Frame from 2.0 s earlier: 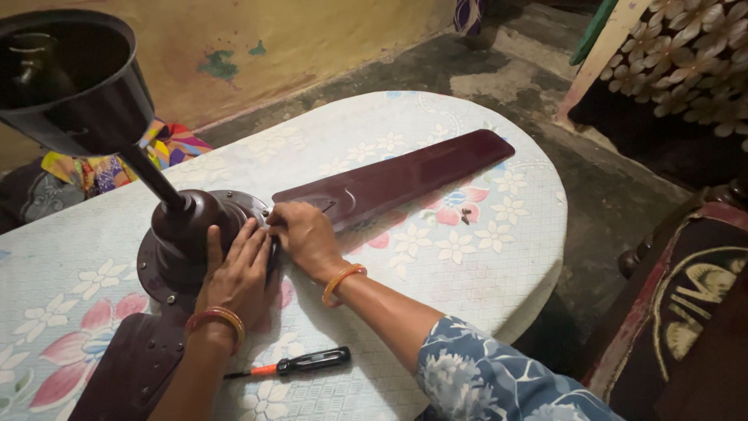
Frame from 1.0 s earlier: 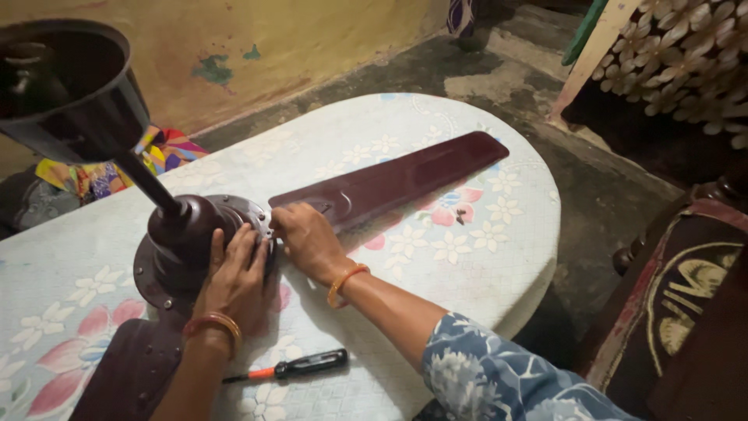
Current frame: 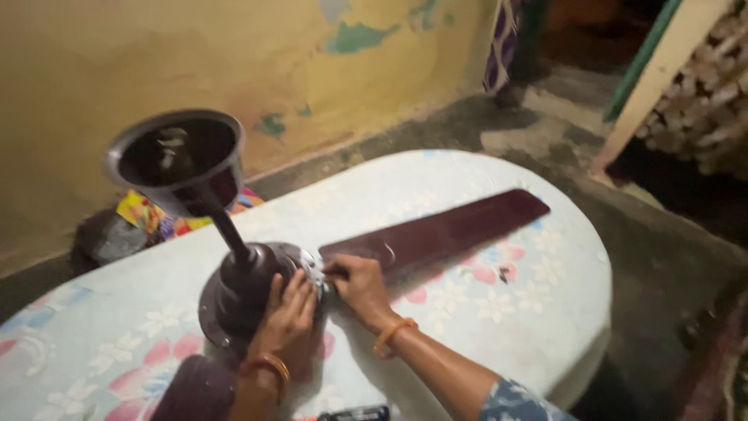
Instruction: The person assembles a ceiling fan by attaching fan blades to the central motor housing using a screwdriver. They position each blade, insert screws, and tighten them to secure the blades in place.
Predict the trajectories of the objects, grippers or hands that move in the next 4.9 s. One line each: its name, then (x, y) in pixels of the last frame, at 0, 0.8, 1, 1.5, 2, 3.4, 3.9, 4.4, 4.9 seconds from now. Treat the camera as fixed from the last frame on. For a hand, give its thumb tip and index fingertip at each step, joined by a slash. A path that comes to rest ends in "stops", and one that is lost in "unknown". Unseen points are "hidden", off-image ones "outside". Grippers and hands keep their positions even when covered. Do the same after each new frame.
right hand: (329, 274)/(325, 265) (314, 279)/(316, 272) (316, 275)/(314, 273) (318, 276)/(321, 272) (318, 274)/(316, 273) (317, 272)/(318, 273) (317, 274)/(317, 274) (314, 276)/(315, 273) (321, 280)/(314, 282)

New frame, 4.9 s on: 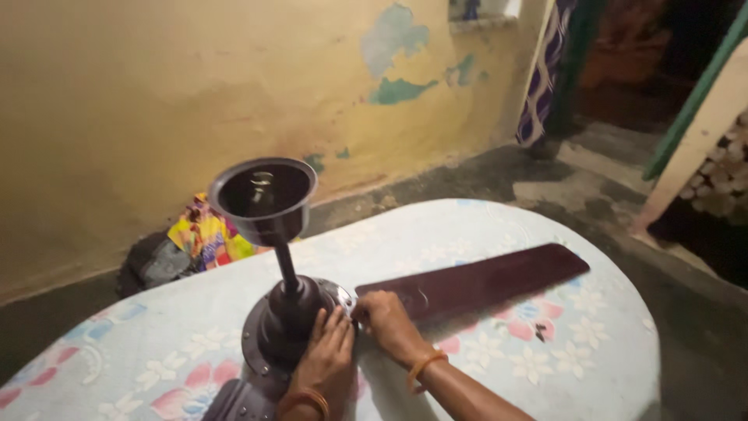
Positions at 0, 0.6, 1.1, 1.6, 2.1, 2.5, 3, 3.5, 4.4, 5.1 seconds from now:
left hand: (349, 355)/(347, 320) (348, 354)/(349, 326) (348, 351)/(347, 323) (358, 325)/(375, 298) (353, 321)/(357, 314) (352, 318)/(353, 319) (350, 307)/(354, 305) (343, 311)/(345, 312) (347, 313)/(346, 315) (358, 314)/(361, 313)
right hand: (362, 314)/(355, 316) (353, 309)/(344, 294) (386, 313)/(389, 306) (398, 319)/(394, 320) (391, 318)/(390, 317) (388, 319)/(389, 320) stops

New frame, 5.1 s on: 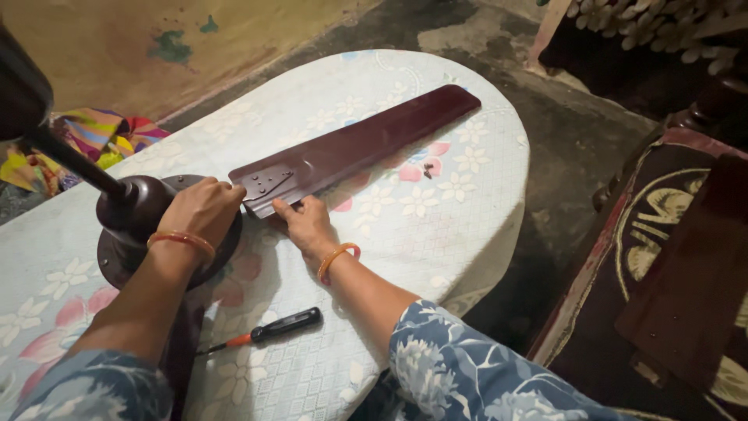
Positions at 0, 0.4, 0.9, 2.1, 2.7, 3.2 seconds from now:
left hand: (226, 203)/(231, 202) (262, 216)/(253, 219) (262, 219)/(261, 218) (248, 231)/(256, 218) (251, 228)/(256, 220) (224, 241)/(246, 225)
right hand: (272, 201)/(276, 207) (273, 205)/(282, 215) (276, 206)/(289, 223) (217, 200)/(220, 206) (221, 205)/(216, 205) (224, 203)/(223, 206)

